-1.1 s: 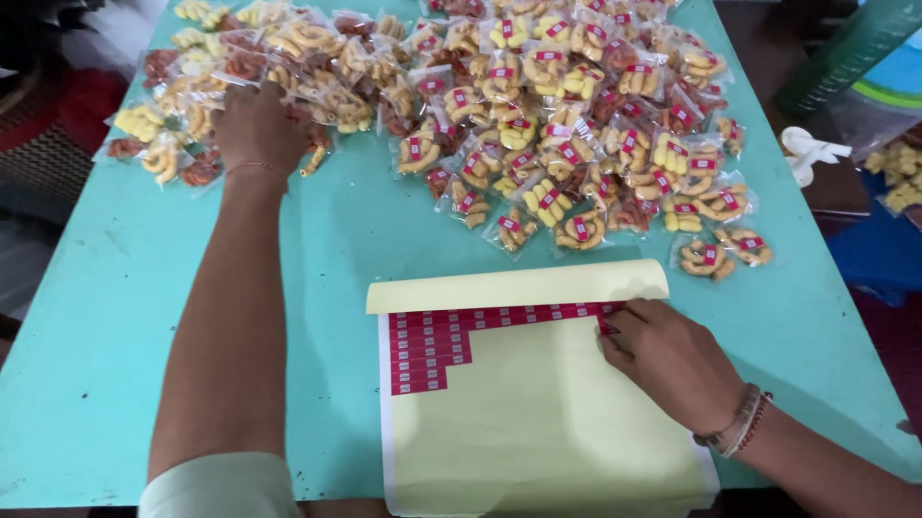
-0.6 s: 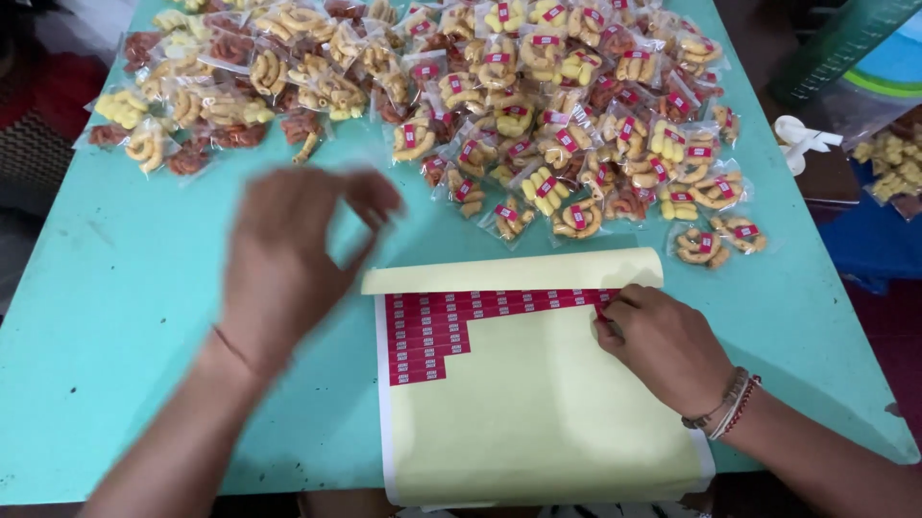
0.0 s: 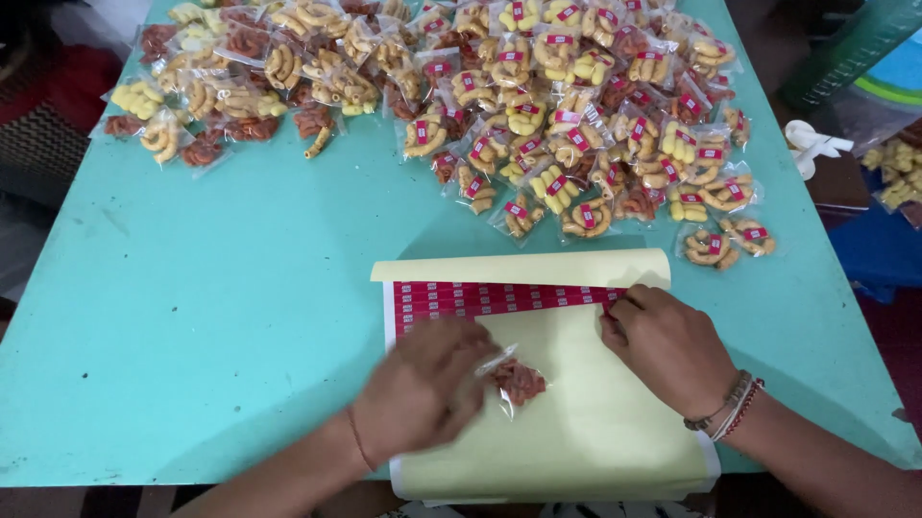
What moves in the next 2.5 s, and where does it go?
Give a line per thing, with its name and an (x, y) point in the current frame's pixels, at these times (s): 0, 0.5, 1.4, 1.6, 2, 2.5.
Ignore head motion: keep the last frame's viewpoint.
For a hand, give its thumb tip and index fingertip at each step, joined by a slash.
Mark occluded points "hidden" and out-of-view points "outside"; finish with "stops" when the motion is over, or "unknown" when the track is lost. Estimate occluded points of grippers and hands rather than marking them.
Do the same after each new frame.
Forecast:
left hand: (482, 377)/(498, 349) (464, 352)/(472, 348) (470, 343)/(463, 335) (468, 339)/(462, 335) (461, 327)/(460, 335) (465, 338)/(461, 336)

